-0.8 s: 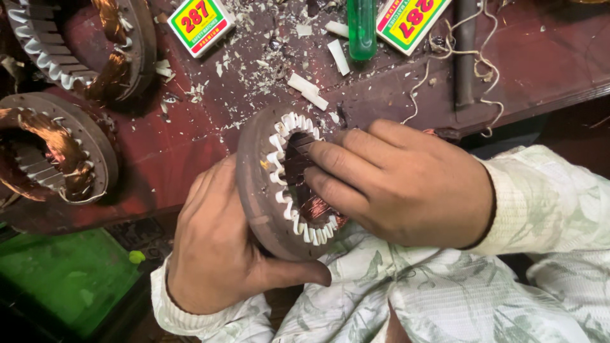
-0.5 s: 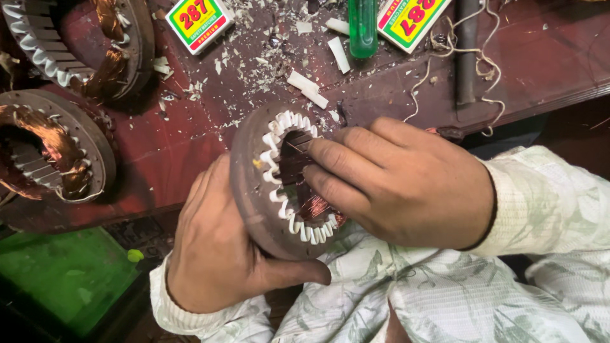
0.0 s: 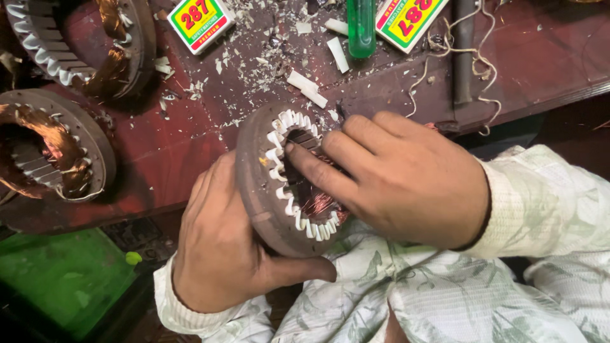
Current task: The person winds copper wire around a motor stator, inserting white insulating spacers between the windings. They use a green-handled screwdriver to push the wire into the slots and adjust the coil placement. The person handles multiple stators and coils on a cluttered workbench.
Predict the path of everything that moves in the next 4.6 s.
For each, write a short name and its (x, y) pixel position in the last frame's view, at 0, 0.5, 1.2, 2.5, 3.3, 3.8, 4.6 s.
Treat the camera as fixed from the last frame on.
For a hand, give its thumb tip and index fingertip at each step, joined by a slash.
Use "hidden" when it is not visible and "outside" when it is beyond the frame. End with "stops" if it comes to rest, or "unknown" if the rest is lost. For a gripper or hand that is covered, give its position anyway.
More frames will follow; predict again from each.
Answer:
stator ring with white slot liners: (291, 181) (302, 179) (272, 168) (265, 179) (273, 178) (269, 163) (250, 138)
loose copper wire coil: (322, 200) (327, 201) (340, 160) (326, 170) (320, 174) (319, 160) (518, 124)
left hand: (334, 274)/(279, 154) (334, 270)/(277, 159) (297, 242)/(224, 155) (179, 233)/(216, 170) (228, 242)/(230, 168) (243, 194)/(211, 146) (180, 165)/(183, 133)
right hand: (343, 196)/(294, 147) (347, 195)/(329, 155) (394, 169)/(368, 125) (386, 177)/(356, 146) (329, 203)/(327, 179) (353, 178)/(354, 160) (468, 180)/(434, 144)

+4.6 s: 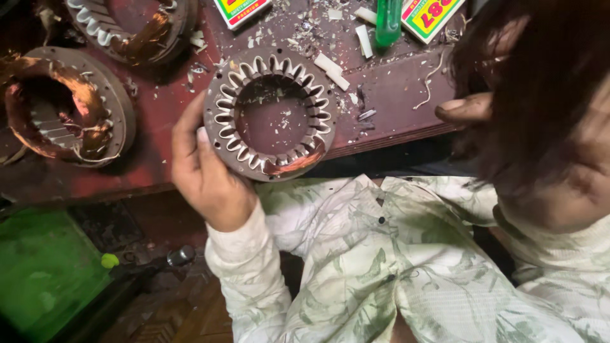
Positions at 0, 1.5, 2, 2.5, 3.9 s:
loose copper wire coil: (534, 81) (340, 161) (375, 231) (398, 197) (398, 182)
left hand: (201, 129)/(208, 99) (164, 214)/(150, 142) (241, 274)/(240, 190) (362, 201)/(384, 195) (273, 183)/(296, 203)
right hand: (488, 134)/(458, 105) (499, 133)/(503, 119) (507, 164)/(507, 150) (436, 183)/(480, 110) (556, 147)/(514, 164)

